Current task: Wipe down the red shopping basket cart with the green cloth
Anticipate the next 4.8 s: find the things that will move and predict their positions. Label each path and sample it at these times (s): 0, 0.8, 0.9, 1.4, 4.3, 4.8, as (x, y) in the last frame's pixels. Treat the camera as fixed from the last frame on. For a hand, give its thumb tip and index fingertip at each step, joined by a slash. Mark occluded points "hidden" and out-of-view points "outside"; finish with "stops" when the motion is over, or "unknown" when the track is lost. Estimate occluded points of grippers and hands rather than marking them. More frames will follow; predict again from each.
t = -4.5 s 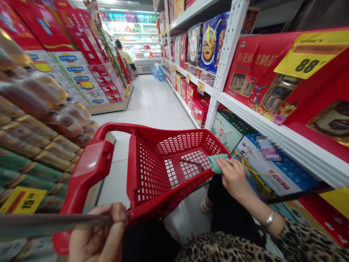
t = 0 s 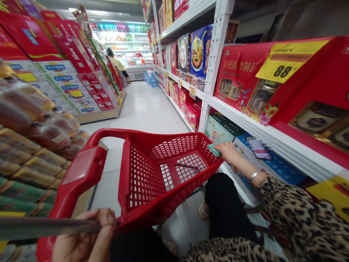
red shopping basket cart: (158, 173) (151, 178) (150, 175) (155, 171) hidden hidden
green cloth: (214, 149) (170, 198) (161, 203) (122, 201) (180, 136) (208, 143)
left hand: (108, 221)/(99, 214) (104, 235)/(98, 221) (100, 238)/(99, 221) (90, 253)/(101, 227) unknown
right hand: (221, 152)/(212, 150) (181, 202)/(164, 197) (172, 206)/(155, 204) (128, 204)/(116, 210) (184, 135)/(178, 136) (215, 145)/(206, 143)

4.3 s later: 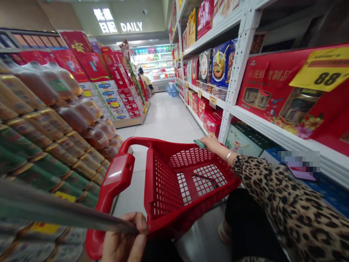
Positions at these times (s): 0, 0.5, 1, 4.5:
green cloth: (200, 143) (230, 153) (238, 171) (205, 144)
right hand: (204, 143)/(198, 143) (239, 156)/(228, 153) (251, 177)/(236, 169) (210, 143)/(203, 142)

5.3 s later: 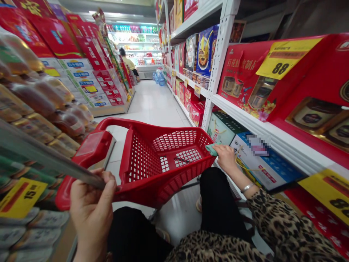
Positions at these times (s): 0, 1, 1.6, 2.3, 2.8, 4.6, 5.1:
red shopping basket cart: (157, 160) (162, 177) (166, 191) (166, 177) (161, 174) (152, 155) (152, 161)
green cloth: (212, 149) (141, 185) (164, 164) (152, 187) (173, 166) (189, 163) (161, 195)
left hand: (116, 179)/(101, 174) (97, 193)/(99, 180) (126, 195)/(112, 181) (123, 194)/(112, 189) (121, 183)/(111, 198) (116, 156)/(95, 159) unknown
right hand: (220, 154)/(210, 148) (152, 188)/(135, 182) (175, 170)/(163, 160) (159, 191)/(144, 184) (180, 169)/(170, 162) (198, 167)/(189, 160) (166, 196)/(157, 192)

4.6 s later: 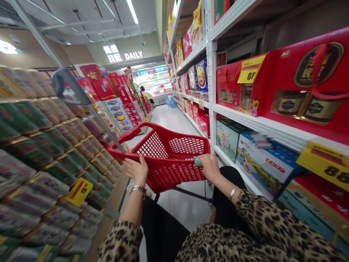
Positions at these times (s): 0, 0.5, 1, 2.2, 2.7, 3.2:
red shopping basket cart: (166, 154) (166, 160) (166, 165) (170, 178) (173, 172) hidden
green cloth: (198, 161) (175, 186) (192, 179) (189, 141) (195, 134) (188, 178)
right hand: (206, 164)/(198, 158) (179, 187)/(171, 184) (197, 178)/(187, 177) (192, 139)/(186, 142) (199, 134)/(192, 133) (197, 180)/(184, 177)

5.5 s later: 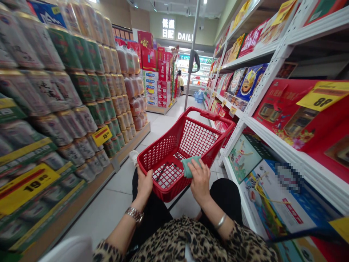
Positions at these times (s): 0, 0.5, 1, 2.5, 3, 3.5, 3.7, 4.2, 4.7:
red shopping basket cart: hidden (184, 152) (190, 150) (182, 140) (182, 143) (183, 146) (185, 147) (192, 147) (193, 145)
green cloth: (190, 166) (186, 173) (203, 164) (206, 163) (217, 155) (208, 153) (193, 149) (185, 151) (201, 147)
right hand: (195, 174)/(186, 163) (195, 178)/(183, 171) (210, 172)/(199, 162) (215, 167)/(204, 160) (224, 161)/(216, 153) (211, 159)/(206, 149) (196, 157)/(190, 146) (190, 158)/(182, 146) (207, 154)/(199, 144)

